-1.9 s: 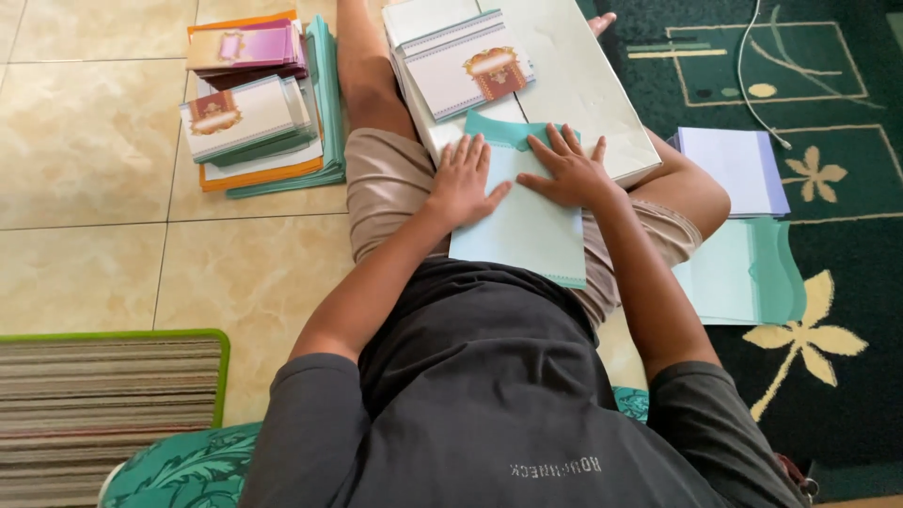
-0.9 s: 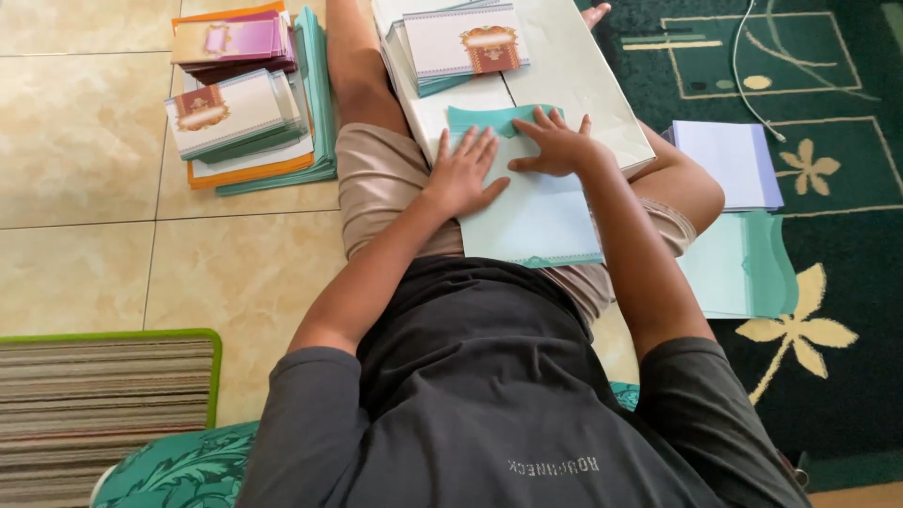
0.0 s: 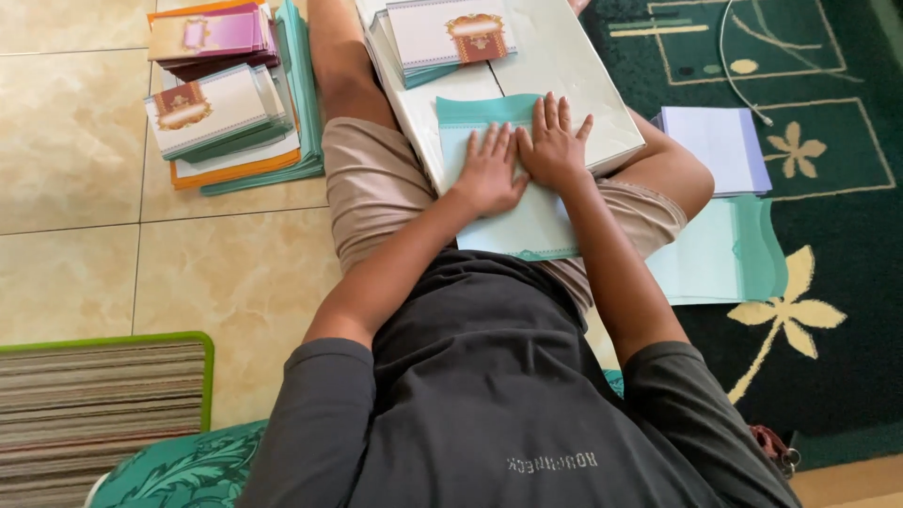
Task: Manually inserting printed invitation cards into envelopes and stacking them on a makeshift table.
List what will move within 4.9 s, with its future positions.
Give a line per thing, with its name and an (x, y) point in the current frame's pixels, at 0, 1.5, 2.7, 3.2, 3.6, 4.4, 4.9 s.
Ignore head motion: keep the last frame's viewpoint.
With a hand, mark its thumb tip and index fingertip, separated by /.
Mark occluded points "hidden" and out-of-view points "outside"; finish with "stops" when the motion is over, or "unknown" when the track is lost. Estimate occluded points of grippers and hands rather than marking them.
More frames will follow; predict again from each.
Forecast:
teal and white folded invitation card: (511, 178) (510, 174) (744, 268) (727, 242) (706, 244) stops
teal and white folded invitation card: (449, 32) (449, 32) (449, 32) (449, 32) (449, 32) (512, 85) (545, 171)
left hand: (528, 179)/(516, 138) (466, 142)/(455, 105) (455, 128)/(456, 112) (456, 132)/(455, 113) (457, 133)/(450, 110) (463, 108)/(465, 102) (489, 160)/(497, 161)
right hand: (518, 129)/(540, 101) (553, 132)/(553, 127) (738, 325)/(750, 310) (710, 281)/(701, 297) (701, 276)/(688, 316) (588, 208)/(600, 159) (570, 207)/(596, 168)

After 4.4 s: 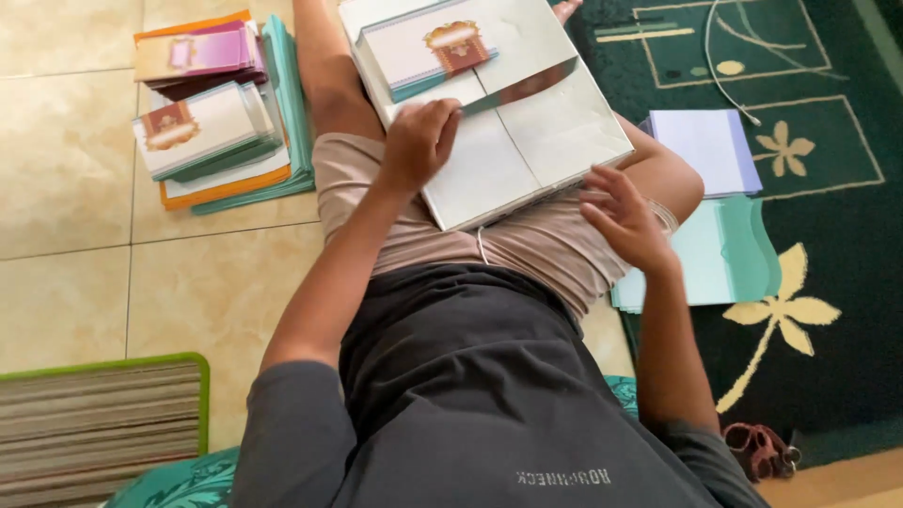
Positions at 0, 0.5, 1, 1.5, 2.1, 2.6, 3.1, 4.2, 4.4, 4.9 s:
teal and white folded invitation card: (511, 92) (544, 178) (516, 175) (520, 173) (535, 185) (498, 159) (490, 155) (505, 159) (509, 159) (489, 159)
left hand: (461, 114)/(462, 108) (487, 166)/(495, 167) (479, 145)/(464, 136) (500, 162)/(491, 168) (529, 215)/(517, 168) (507, 197)/(497, 130) (538, 209)/(521, 156) (468, 142)/(452, 106) (467, 147)/(455, 107) (533, 196)/(519, 148)
right hand: (585, 212)/(597, 163) (568, 211)/(593, 172) (548, 213)/(557, 178) (546, 212)/(555, 180) (648, 171)/(588, 172) (515, 187)/(508, 151) (519, 152)/(514, 121) (478, 123)/(468, 102) (461, 142)/(471, 100) (506, 122)/(512, 93)

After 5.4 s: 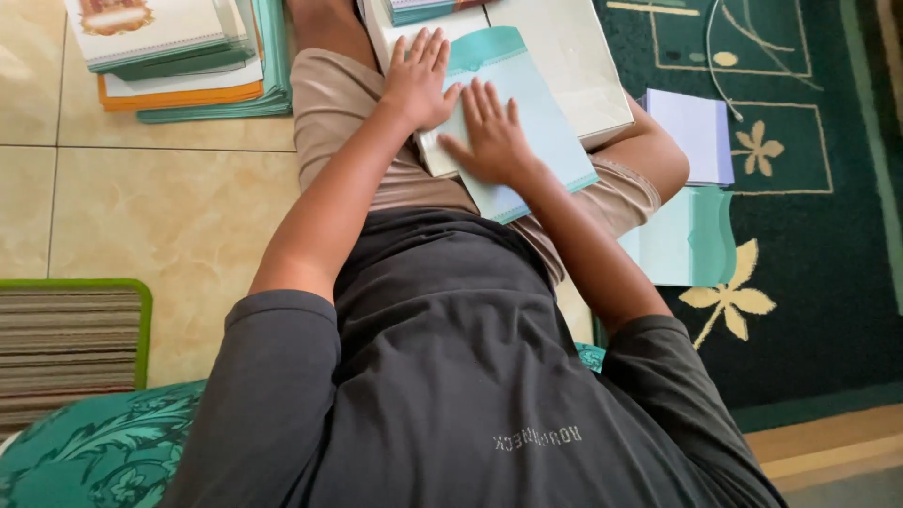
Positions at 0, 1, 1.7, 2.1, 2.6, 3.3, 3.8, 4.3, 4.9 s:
teal and white folded invitation card: (508, 124) (499, 129) (575, 170) (720, 274) (682, 245) (678, 242) (673, 235) (679, 241) (679, 241)
teal and white folded invitation card: (437, 4) (437, 4) (437, 4) (437, 4) (437, 4) (437, 4) (437, 4) (438, 3) (528, 109)
left hand: (459, 83)/(443, 39) (439, 81)/(433, 44) (442, 86)/(439, 58) (446, 87)/(442, 56) (442, 87)/(438, 55) (441, 87)/(438, 56) (436, 64)/(429, 25) (414, 56)/(404, 47) (481, 116)/(491, 83)
right hand: (440, 135)/(465, 83) (531, 125)/(556, 93) (619, 222)/(616, 176) (717, 313)/(739, 295) (683, 293)/(687, 278) (660, 271)/(663, 286) (649, 260)/(658, 276) (605, 192)/(616, 179) (558, 142)/(583, 109)

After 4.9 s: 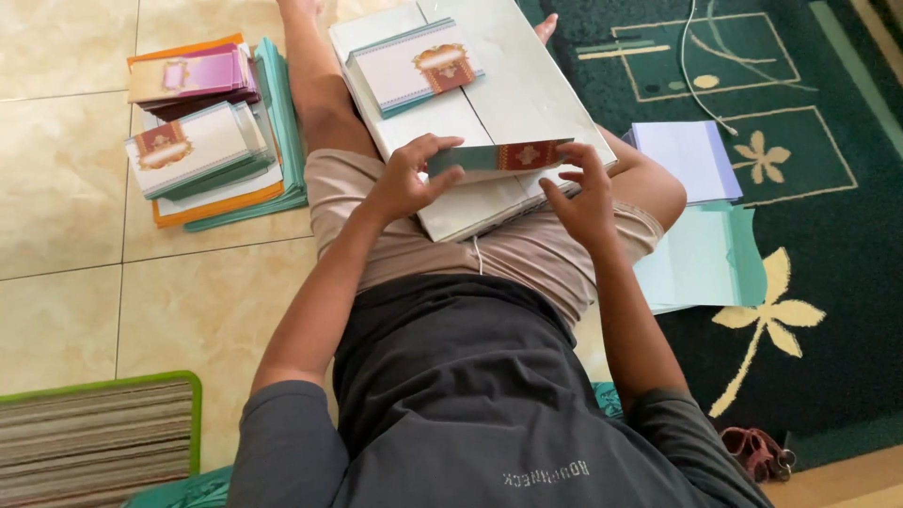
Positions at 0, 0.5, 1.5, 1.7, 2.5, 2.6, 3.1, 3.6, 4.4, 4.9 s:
teal and white folded invitation card: (498, 161) (498, 165) (467, 165) (465, 164) (470, 176) (467, 168) (475, 166) stops
left hand: (461, 173)/(464, 143) (444, 155)/(446, 175) (478, 191)/(472, 156) (479, 190)/(472, 155) (457, 191)/(432, 153) (456, 188)/(433, 150) (461, 183)/(439, 145) (446, 130)/(425, 98) (442, 138)/(421, 104) (466, 195)/(454, 160)
right hand: (542, 181)/(559, 148) (587, 177)/(559, 160) (504, 177)/(503, 155) (474, 202)/(487, 165) (475, 214)/(487, 180) (461, 214)/(474, 180) (471, 128)/(495, 93) (473, 129)/(494, 95) (494, 124)/(512, 92) (495, 126)/(514, 93)

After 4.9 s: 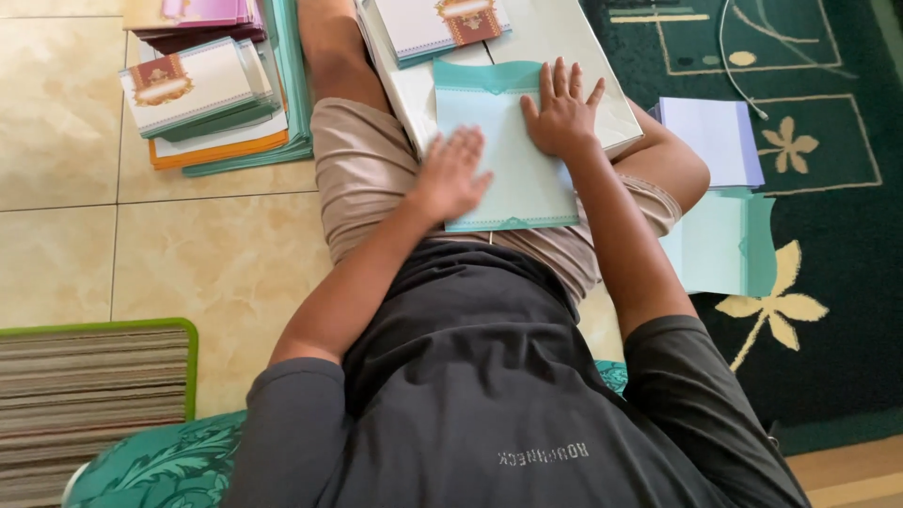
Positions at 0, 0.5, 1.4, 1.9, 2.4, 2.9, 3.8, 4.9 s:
teal and white folded invitation card: (504, 145) (499, 149) (774, 223) (728, 237) (715, 230) (686, 210) stops
teal and white folded invitation card: (440, 21) (440, 21) (440, 21) (440, 21) (440, 21) (437, 29) (502, 81) (483, 121)
left hand: (491, 170)/(480, 132) (483, 171)/(473, 135) (501, 175)/(491, 136) (499, 175)/(488, 134) (498, 177)/(488, 137) (434, 67)/(419, 28) (475, 103)/(483, 69) (511, 147)/(507, 114)
right hand: (526, 98)/(549, 63) (540, 207)/(547, 171) (751, 309)/(783, 289) (705, 298)/(727, 295) (707, 270)/(722, 288) (719, 258)/(756, 263) (694, 214)/(685, 207) (504, 193)/(535, 149)

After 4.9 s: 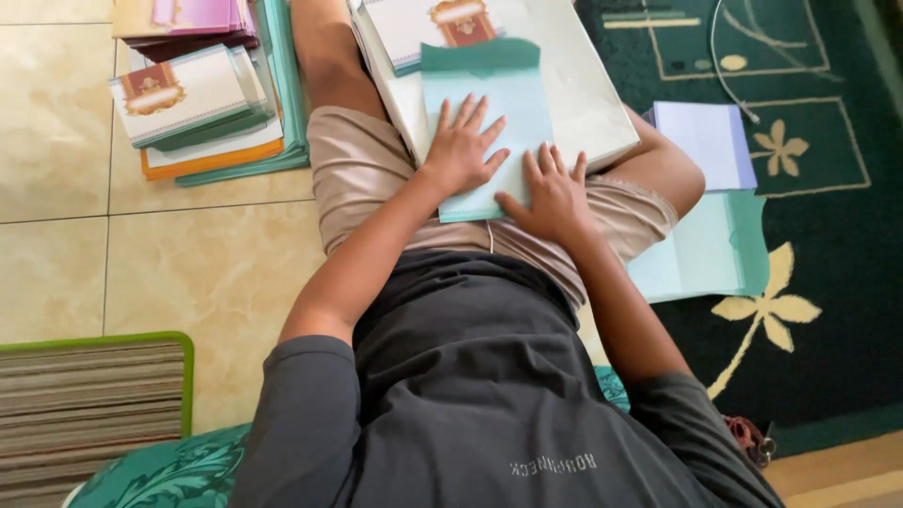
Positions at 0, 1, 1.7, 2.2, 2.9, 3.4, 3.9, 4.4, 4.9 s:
teal and white folded invitation card: (488, 131) (494, 133) (490, 127) (500, 128) (492, 126) (499, 127) (651, 152) (701, 277) (703, 241)
left hand: (507, 151)/(502, 117) (488, 141)/(487, 109) (464, 99)/(447, 58) (515, 157)/(500, 114) (465, 163)/(465, 127) (478, 167)/(467, 131) (505, 169)/(517, 139) (508, 186)/(519, 166) (508, 186)/(516, 162)
right hand: (501, 197)/(530, 153) (486, 92)/(507, 59) (456, 94)/(460, 59) (510, 83)/(531, 49) (479, 146)/(486, 109) (587, 178)/(587, 167) (687, 190)/(712, 160) (714, 321)/(741, 304) (689, 279)/(703, 273)

